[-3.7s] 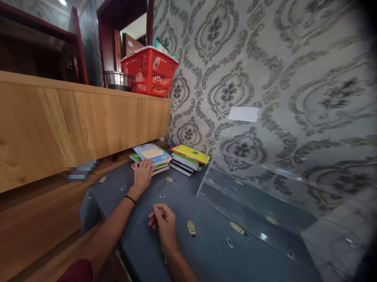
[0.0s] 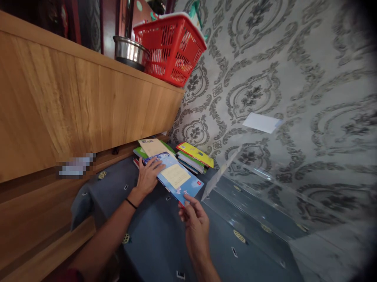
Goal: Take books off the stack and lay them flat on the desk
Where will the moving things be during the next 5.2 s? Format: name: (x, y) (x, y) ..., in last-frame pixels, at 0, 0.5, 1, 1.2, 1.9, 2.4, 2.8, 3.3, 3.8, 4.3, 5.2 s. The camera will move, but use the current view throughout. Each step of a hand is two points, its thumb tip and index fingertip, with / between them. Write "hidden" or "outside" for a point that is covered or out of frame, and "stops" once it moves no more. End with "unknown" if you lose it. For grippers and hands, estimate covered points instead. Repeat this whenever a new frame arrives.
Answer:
blue illustrated storybook: (176, 176) (195, 189) (196, 195) (195, 198) (187, 234) (181, 232) stops
left hand: (158, 171)/(167, 167) (175, 181)/(174, 181) (182, 180)/(181, 188) (180, 178)/(182, 190) (183, 193)/(179, 190) (171, 192)/(176, 190) (171, 193)/(176, 192) (173, 196)/(177, 194) (173, 196)/(178, 197) stops
right hand: (185, 199)/(183, 195) (210, 201)/(234, 191) (211, 208)/(200, 203) (214, 209)/(202, 205) (207, 232)/(199, 235) (182, 229)/(176, 216) (174, 210)/(176, 197) (194, 218)/(196, 205) (195, 217)/(196, 206) (199, 219)/(195, 208) (200, 219)/(195, 207)

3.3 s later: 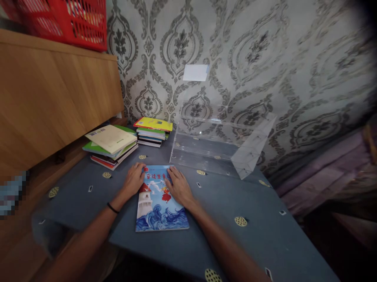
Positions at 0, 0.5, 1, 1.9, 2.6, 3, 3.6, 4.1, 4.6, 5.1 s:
blue illustrated storybook: (160, 197) (160, 197) (160, 197) (160, 196) (160, 196) (161, 197) (108, 122) (112, 137) (113, 135) (114, 135)
left hand: (143, 172)/(147, 168) (143, 172)/(148, 171) (143, 172)/(148, 171) (143, 173)/(148, 171) (144, 170)/(145, 163) (153, 176)/(153, 172) (107, 130)/(112, 127) (108, 145)/(113, 145) (103, 147)/(111, 143) (106, 147)/(111, 144)
right hand: (166, 179)/(165, 169) (166, 179)/(165, 170) (170, 178)/(166, 171) (171, 178)/(165, 171) (171, 179)/(165, 170) (171, 176)/(170, 167) (168, 178)/(166, 169) (168, 178)/(163, 175) stops

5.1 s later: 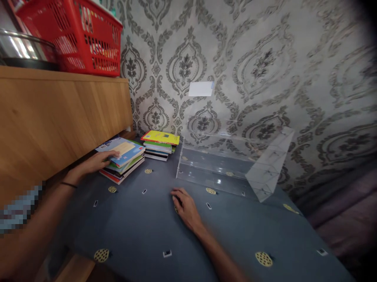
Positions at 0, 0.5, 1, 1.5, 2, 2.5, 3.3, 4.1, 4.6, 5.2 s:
yellow workbook: (161, 138) (162, 136) (161, 137) (160, 140) (159, 137) (151, 129) (160, 170) (175, 218) stops
left hand: (113, 160)/(118, 157) (162, 146)/(162, 143) (171, 144)/(172, 143) (160, 150)/(162, 148) (163, 142)/(162, 143) (152, 129)/(152, 133) (151, 191)/(162, 185) (181, 219)/(182, 202) (163, 195)/(166, 185) (160, 194)/(166, 187)
right hand: (174, 196)/(168, 195) (174, 197)/(168, 196) (175, 197)/(170, 197) (175, 196)/(169, 195) (175, 197)/(168, 195) (175, 196)/(168, 195) (193, 182)/(173, 182) (197, 213)/(197, 210) (204, 208)/(204, 200) (165, 209)/(168, 194)

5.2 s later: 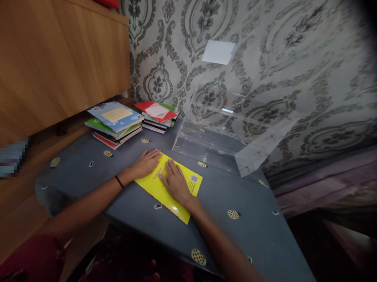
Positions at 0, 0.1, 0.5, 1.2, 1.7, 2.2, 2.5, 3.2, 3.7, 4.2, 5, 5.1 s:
yellow workbook: (169, 183) (169, 183) (169, 183) (168, 181) (168, 179) (166, 179) (168, 178) (175, 189) (168, 184) (167, 191) stops
left hand: (157, 162)/(162, 156) (157, 162)/(162, 157) (161, 165)/(165, 159) (154, 161)/(156, 155) (152, 161)/(154, 159) (160, 204)/(167, 188) (161, 198)/(162, 190) (176, 171)/(165, 183) (149, 163)/(148, 164) (151, 167)/(155, 156) (149, 165)/(153, 157) (149, 165)/(153, 156)
right hand: (160, 174)/(164, 163) (166, 175)/(171, 164) (180, 178)/(186, 168) (174, 179)/(180, 168) (154, 200)/(163, 177) (171, 212)/(176, 190) (174, 216)/(177, 193) (202, 193)/(203, 183) (188, 175)/(184, 175) (164, 176)/(158, 167) (176, 169)/(174, 160) (176, 169)/(174, 160)

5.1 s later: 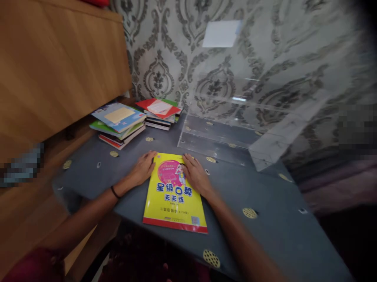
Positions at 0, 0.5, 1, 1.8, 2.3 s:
left hand: (155, 163)/(159, 154) (156, 162)/(162, 157) (154, 163)/(159, 149) (189, 179)/(194, 170) (197, 237)/(207, 225)
right hand: (184, 166)/(181, 157) (184, 167)/(181, 159) (167, 172)/(162, 162) (195, 157)/(186, 153) (187, 162)/(183, 156)

